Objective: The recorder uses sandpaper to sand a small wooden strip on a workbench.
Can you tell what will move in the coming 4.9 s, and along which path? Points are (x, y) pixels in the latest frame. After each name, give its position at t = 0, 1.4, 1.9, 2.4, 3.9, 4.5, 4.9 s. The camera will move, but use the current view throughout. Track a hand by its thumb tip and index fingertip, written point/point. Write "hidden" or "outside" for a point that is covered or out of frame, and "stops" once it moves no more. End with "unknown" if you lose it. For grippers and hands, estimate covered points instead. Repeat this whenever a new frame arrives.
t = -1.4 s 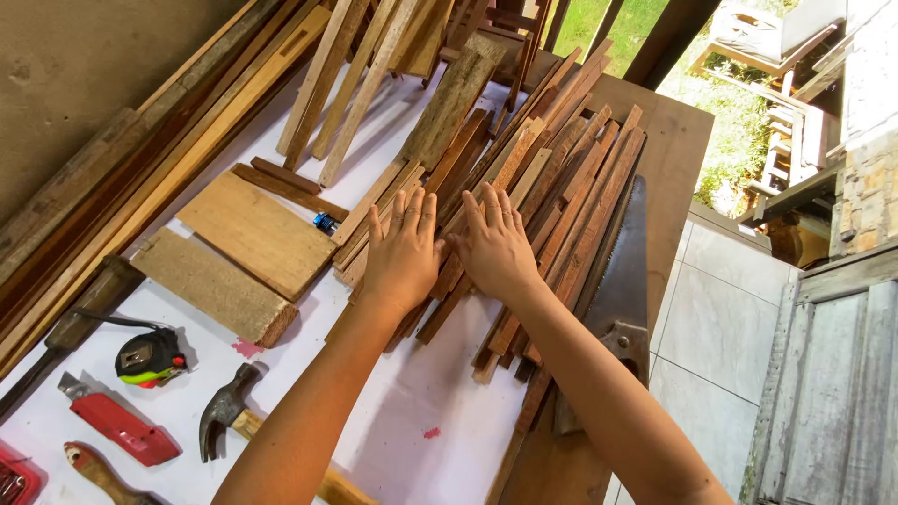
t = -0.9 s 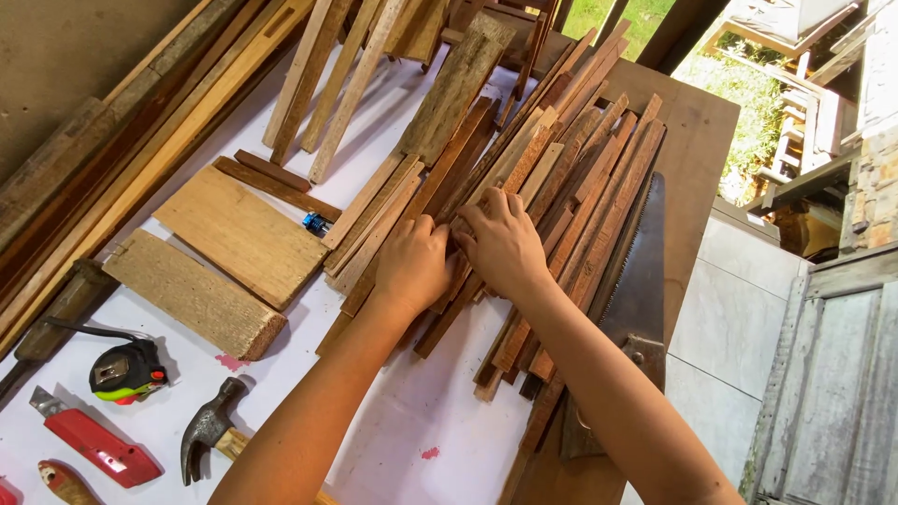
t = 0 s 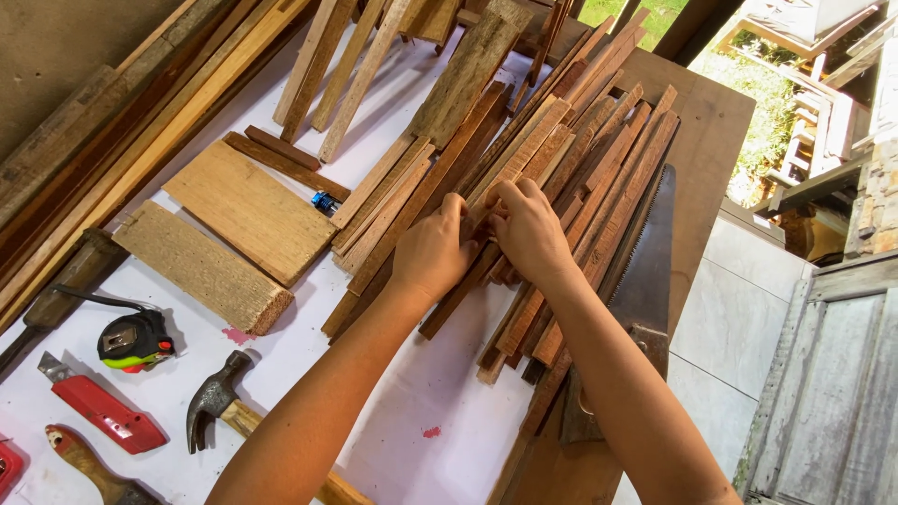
long wooden strip: (494, 199) (463, 224) (430, 256) (414, 297) outside outside outside
short wooden slat: (514, 154) (473, 242) (468, 259) (474, 272) stops
left hand: (464, 240)/(457, 213) (447, 261)/(432, 229) (412, 284)/(399, 286) (388, 358)/(369, 328) outside outside outside
right hand: (493, 217)/(494, 199) (475, 236)/(463, 213) (439, 282)/(421, 253) (413, 337)/(384, 311) outside outside outside

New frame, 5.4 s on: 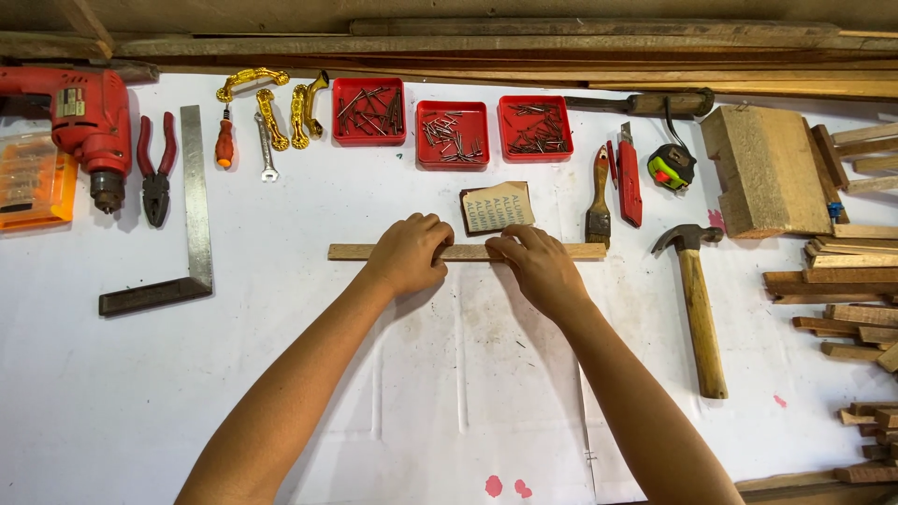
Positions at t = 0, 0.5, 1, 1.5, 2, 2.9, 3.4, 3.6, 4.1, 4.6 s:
long wooden strip: (467, 252) (466, 255) (419, 258) stops
short wooden slat: outside outside outside outside outside hidden hidden outside outside (876, 291)
left hand: (434, 265)/(441, 249) (456, 264)/(466, 234) (590, 251)/(600, 226) (739, 293)/(761, 271) (865, 322)/(896, 305) outside outside (889, 305)/outside (861, 334)/outside (867, 312)/outside
right hand: (499, 257)/(492, 243) (512, 261)/(510, 232) (646, 259)/(656, 226) (801, 313)/(841, 282) outside outside outside outside outside outside

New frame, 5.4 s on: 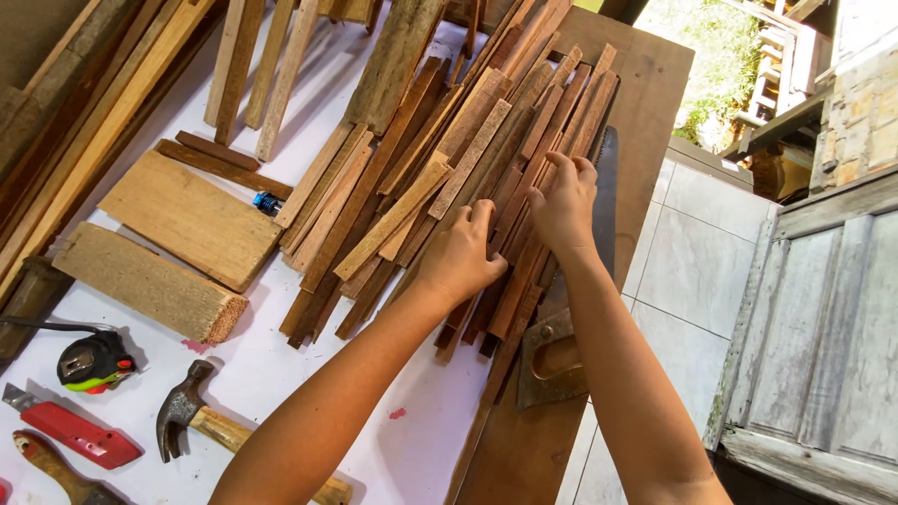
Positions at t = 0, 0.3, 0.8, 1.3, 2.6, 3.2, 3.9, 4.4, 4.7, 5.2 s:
long pale wooden strip: hidden hidden hidden hidden (423, 171) (435, 164) (406, 196) (354, 274) (293, 327) (198, 431)
short wooden slat: (393, 217) (393, 217) (393, 217) (409, 215) hidden hidden hidden hidden (413, 261) (413, 261)
left hand: (496, 256)/(485, 207) (495, 253)/(498, 197) (504, 253)/(500, 213) (430, 236)/(391, 192) (376, 221)/(376, 205) (377, 207)/(376, 182) (356, 261)/(349, 234) (272, 389)/(267, 356) (189, 477)/(180, 445) outside
right hand: (531, 192)/(551, 155) (546, 185)/(578, 143) (534, 184)/(576, 148) (446, 216)/(416, 185) (424, 201)/(408, 160) (428, 188)/(413, 152) (395, 212)/(373, 195) (326, 334)/(312, 296) (250, 404)/(246, 372) outside

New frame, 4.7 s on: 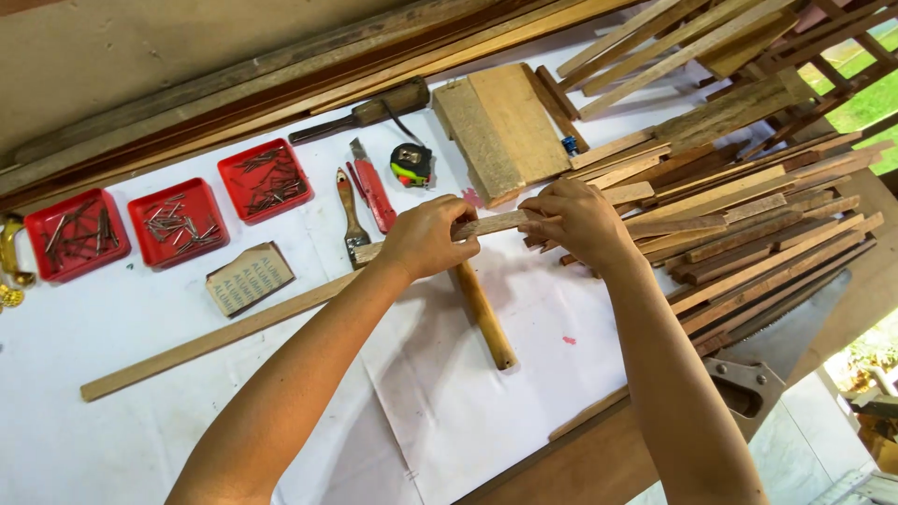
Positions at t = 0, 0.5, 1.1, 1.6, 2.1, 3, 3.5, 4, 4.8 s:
long pale wooden strip: (502, 222) (418, 238) (336, 282) (332, 293) (329, 301) (256, 340) stops
short wooden slat: (673, 224) (673, 224) (673, 224) (673, 224) (673, 224) (673, 224) (673, 224) (673, 224) (630, 190)
left hand: (472, 242)/(468, 224) (349, 290)/(343, 271) (223, 357)/(213, 331) (214, 359)/(206, 340) (216, 348)/(211, 332) (432, 256)/(432, 240) (550, 238)/(552, 224) (607, 202)/(611, 187) (603, 207)/(607, 188)
right hand: (526, 226)/(527, 209) (404, 267)/(400, 243) (287, 321)/(281, 300) (270, 333)/(263, 313) (277, 328)/(271, 304) (474, 272)/(478, 247) (587, 262)/(596, 231) (639, 222)/(650, 199) (636, 204)/(643, 168)

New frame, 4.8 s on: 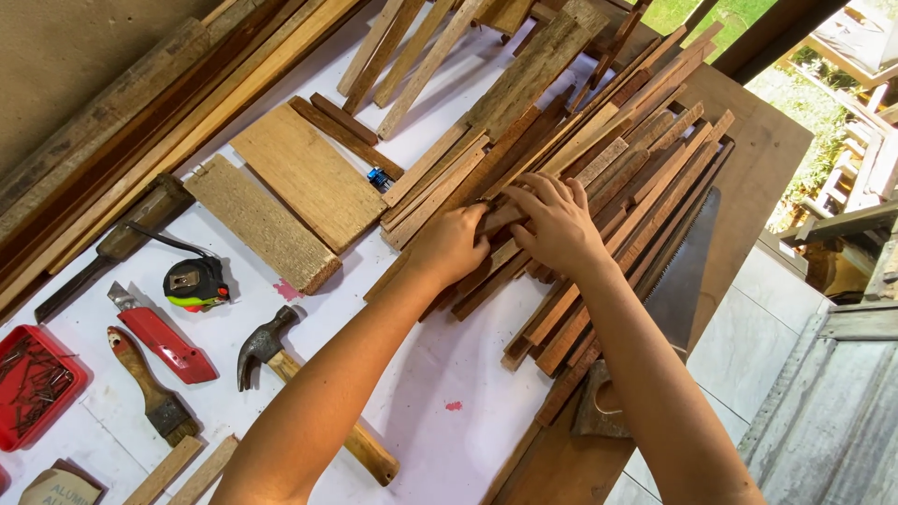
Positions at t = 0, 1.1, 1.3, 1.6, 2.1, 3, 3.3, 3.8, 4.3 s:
short wooden slat: (502, 213) (500, 190) (491, 192) (498, 202) (490, 211) (476, 242) (459, 256) (375, 331) (226, 429)
reddish-brown wooden strip: (575, 147) (541, 168) stops
left hand: (482, 238)/(481, 210) (478, 214)/(473, 205) (478, 217)/(477, 190) (471, 241)/(478, 189) (478, 222)/(477, 226) (480, 264)/(468, 232) (453, 278)/(446, 252) (363, 362)/(347, 337) (206, 470)/(195, 443)
right hand: (514, 230)/(506, 185) (525, 228)/(524, 208) (525, 223)/(525, 205) (522, 221)/(515, 208) (520, 223)/(511, 183) (507, 236)/(484, 215) (486, 256)/(472, 231) (410, 324)/(391, 300) (263, 423)/(239, 403)

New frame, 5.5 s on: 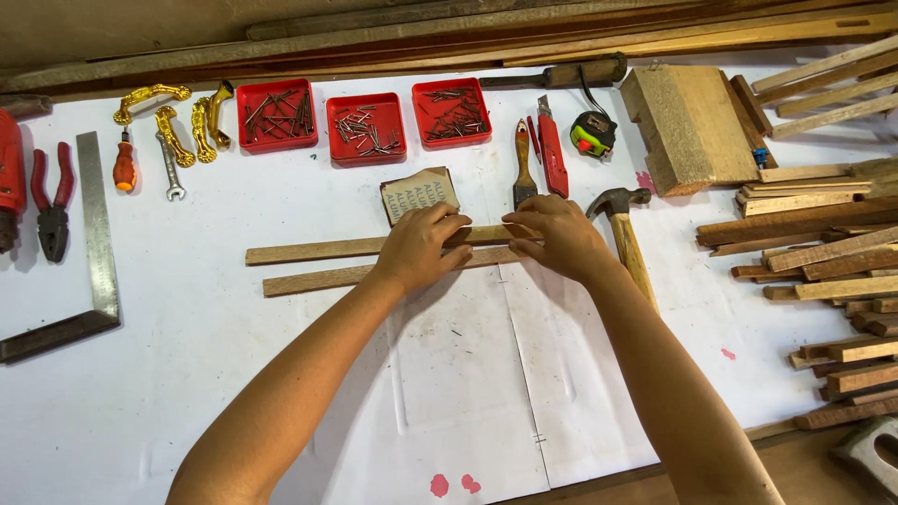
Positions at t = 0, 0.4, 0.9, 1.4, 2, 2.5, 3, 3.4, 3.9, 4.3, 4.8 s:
long wooden strip: (393, 244) (393, 244) (393, 244) (393, 244) (393, 244) (403, 252) (403, 253) (385, 231) (364, 243) (386, 307) (416, 335)
short wooden slat: (494, 233) (489, 243) (461, 260) stops
folded piece of sandpaper: (418, 195) (418, 195) (418, 195) (424, 206) (436, 218) (451, 213) (458, 224) (473, 200) (479, 221) (487, 284) (485, 317)
left hand: (469, 252)/(466, 224) (465, 280)/(462, 248) (429, 311)/(422, 275) (412, 250)/(406, 208) (418, 228)/(405, 206) (420, 272)/(410, 253) (417, 267)/(408, 241) (406, 244)/(412, 217) (412, 255)/(410, 241) (431, 319)/(425, 299) (461, 359)/(459, 338)
right hand: (511, 246)/(506, 220) (508, 270)/(502, 239) (461, 303)/(446, 266) (436, 236)/(423, 204) (429, 227)/(427, 197) (459, 210)/(460, 194) (471, 230)/(473, 213) (485, 209)/(490, 196) (499, 232)/(479, 191) (486, 343)/(487, 269) (477, 368)/(478, 334)

